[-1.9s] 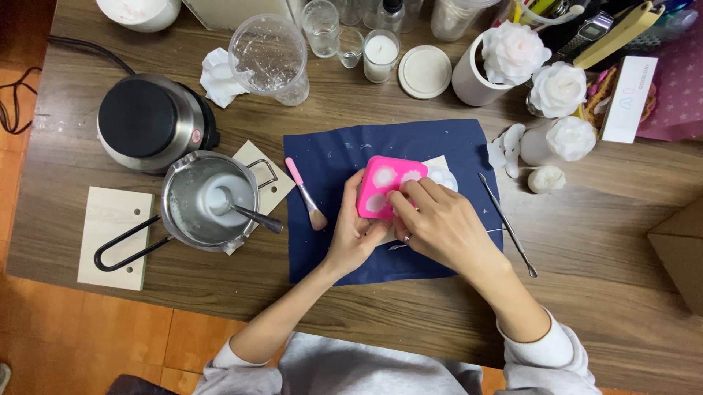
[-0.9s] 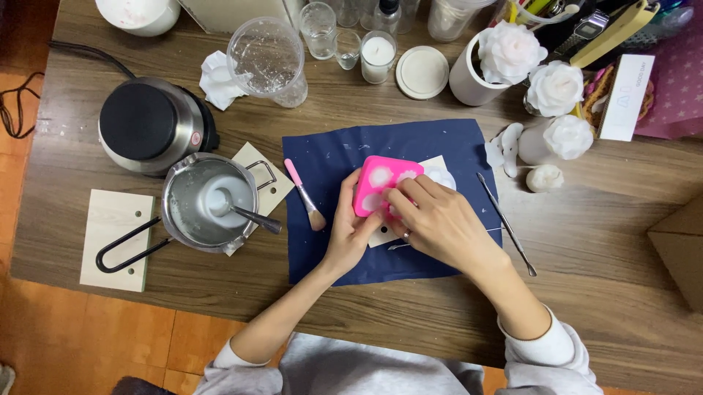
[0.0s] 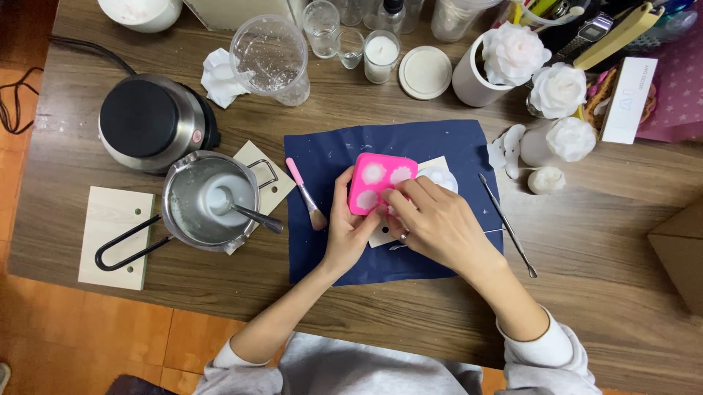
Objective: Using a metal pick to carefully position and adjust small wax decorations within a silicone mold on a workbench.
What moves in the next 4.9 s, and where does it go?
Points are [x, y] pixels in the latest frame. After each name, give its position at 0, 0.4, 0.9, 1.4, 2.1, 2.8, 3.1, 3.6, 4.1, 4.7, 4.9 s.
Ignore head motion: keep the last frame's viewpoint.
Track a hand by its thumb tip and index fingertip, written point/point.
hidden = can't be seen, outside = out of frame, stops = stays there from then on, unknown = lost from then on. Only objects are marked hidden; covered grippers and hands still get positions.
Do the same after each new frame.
pink silicone flower mold: [381, 184] [381, 184] [383, 183] [380, 191] [372, 191] [366, 180] stops
small white wax flower: hidden [390, 208] [401, 210] [414, 213] [390, 200] [384, 194] [380, 194] [387, 204] [389, 197] [363, 190] [365, 191]
left hand: [382, 208]/[358, 163] [379, 204]/[356, 163] [377, 206]/[360, 164] [367, 194]/[366, 166] [365, 195]/[366, 165] [362, 194]/[376, 183] [363, 196]/[378, 187] [372, 209]/[385, 197] [377, 205]/[390, 188] [365, 192]/[369, 178] [369, 193]/[372, 179]
right hand: [396, 208]/[396, 202] [394, 208]/[394, 198] [398, 207]/[393, 199] [426, 229]/[422, 182] [410, 193]/[380, 170] [423, 179]/[372, 163] [422, 183]/[367, 167] [433, 193]/[378, 170] [417, 191]/[384, 160] [438, 251]/[441, 237] [435, 249]/[432, 239]

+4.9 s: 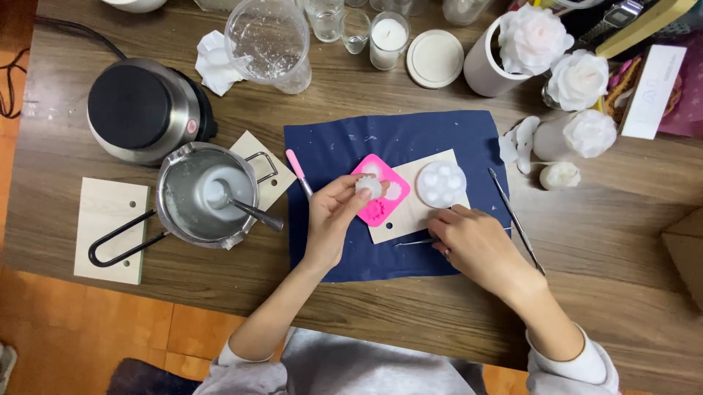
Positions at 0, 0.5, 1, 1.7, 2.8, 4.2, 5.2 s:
small white wax flower: [369, 187] [374, 190] [371, 187] [370, 188] [370, 184] [376, 202] [380, 208]
thin metal pick with spear tip: [422, 241] [422, 241] [427, 247] [431, 194] [423, 188] [426, 195] [424, 201]
left hand: [373, 189]/[377, 174] [377, 195]/[382, 182] [369, 188]/[376, 175] [370, 189]/[373, 175] [369, 200]/[366, 163] [388, 215]/[379, 185] [389, 212]/[392, 193]
right hand: [440, 246]/[437, 235] [493, 219]/[499, 209] [444, 246]/[447, 243] [452, 205]/[443, 213] [404, 195]/[390, 175] [425, 213]/[398, 191] [423, 218]/[395, 204]

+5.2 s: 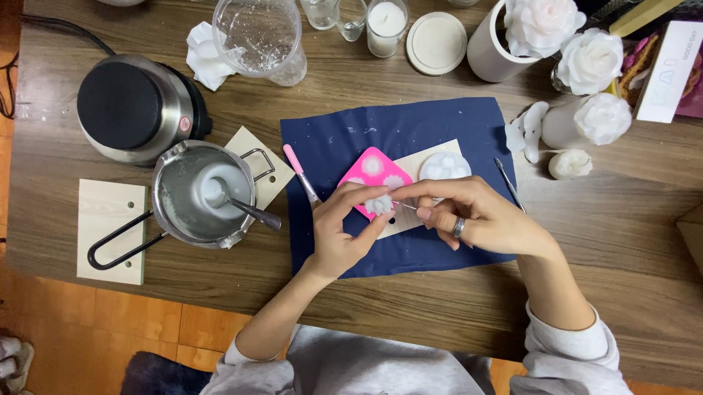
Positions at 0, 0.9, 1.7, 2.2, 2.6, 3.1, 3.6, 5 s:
small white wax flower: [378, 204] [380, 205] [373, 199] [376, 187] [401, 154] [447, 65] [439, 46] [416, 79]
thin metal pick with spear tip: [414, 207] [415, 207] [405, 202] [504, 181] [512, 185] [569, 176] [590, 173] [458, 221]
left hand: [388, 208]/[390, 189] [396, 226]/[394, 184] [386, 216]/[376, 178] [385, 193]/[380, 167] [407, 165]/[400, 124] [452, 83]/[445, 39] [429, 44]/[416, 28] [367, 174]/[371, 136]
right hand: [423, 213]/[394, 199] [426, 210]/[396, 200] [415, 210]/[386, 188] [503, 180]/[485, 147] [517, 197]/[503, 157] [577, 193]/[560, 150] [594, 187]/[576, 153] [479, 229]/[470, 225]

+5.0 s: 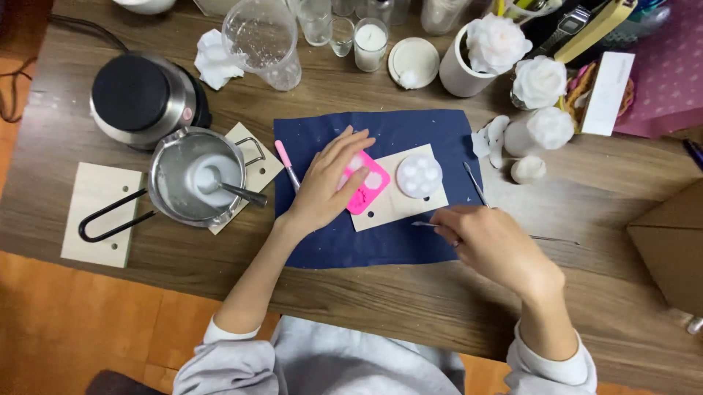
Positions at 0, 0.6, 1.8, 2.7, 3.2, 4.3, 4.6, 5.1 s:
pink silicone flower mold: [364, 183] [364, 183] [364, 183] [364, 183] [364, 183] [364, 183] [364, 183] [367, 200]
thin metal pick with spear tip: [435, 225] [376, 252] [440, 235] [419, 244] [425, 246] [424, 250] [416, 232] [383, 245]
left hand: [367, 171]/[375, 141] [357, 177]/[350, 161] [382, 196]/[385, 169] [368, 183]/[375, 166] [363, 178]/[370, 165] [360, 176]/[362, 156] [362, 178]/[359, 160] [361, 182]/[362, 173]
right hand: [451, 233]/[444, 230] [378, 257]/[385, 259] [433, 231]/[434, 186] [401, 250]/[409, 196] [407, 253]/[425, 193] [406, 259]/[422, 198] [403, 240]/[408, 180] [393, 250]/[394, 246]

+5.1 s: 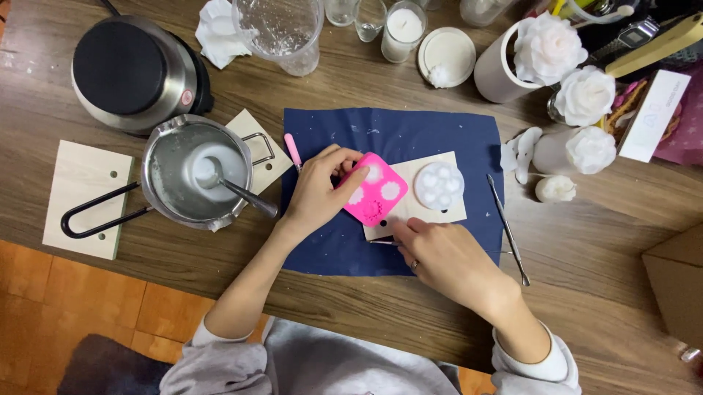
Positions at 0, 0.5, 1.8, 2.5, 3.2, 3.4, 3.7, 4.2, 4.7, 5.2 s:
pink silicone flower mold: [372, 190] [371, 191] [379, 200] [398, 186] [396, 188] [395, 188] [395, 189] [392, 206] [401, 187] [402, 198]
thin metal pick with spear tip: [392, 242] [392, 247] [421, 177] [447, 163] [442, 167] [441, 167] [441, 167] [438, 163] [421, 186] [405, 201]
left hand: [365, 172]/[365, 161] [372, 181]/[366, 168] [377, 185]/[380, 176] [384, 205]/[384, 148] [384, 199]/[384, 150] [382, 200]/[382, 151] [381, 198]/[384, 151] [379, 198]/[386, 187] [376, 187]/[382, 179] [373, 184]/[377, 201]
right hand: [403, 248]/[404, 243] [403, 252]/[406, 249] [395, 199]/[399, 195] [422, 177]/[420, 181] [412, 185]/[413, 182] [412, 185]/[414, 182] [411, 185]/[414, 182] [411, 184]/[420, 174] [401, 193]/[408, 169] [390, 201]/[395, 179]

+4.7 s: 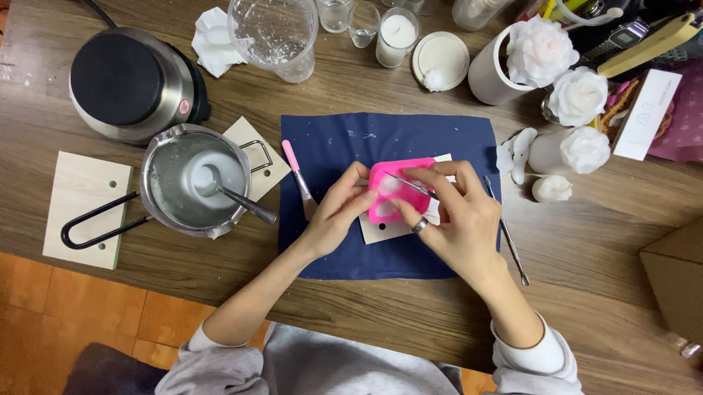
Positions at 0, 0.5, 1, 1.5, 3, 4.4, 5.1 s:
pink silicone flower mold: [401, 190] [402, 200] [401, 195] [401, 197] [395, 168] [406, 175] [408, 176]
thin metal pick with spear tip: [421, 189] [405, 204] [406, 205] [410, 212] [420, 225] [418, 237] [417, 243]
left hand: [376, 190]/[382, 182] [373, 187]/[377, 204] [374, 183]/[384, 196] [376, 186]/[384, 200] [391, 214]/[380, 171] [395, 217]/[388, 175] [396, 216]/[393, 178]
right hand: [402, 196]/[408, 172] [391, 204]/[395, 182] [390, 204]/[395, 179] [395, 209]/[398, 185] [401, 214]/[404, 186] [407, 218]/[409, 190] [420, 221]/[410, 188]

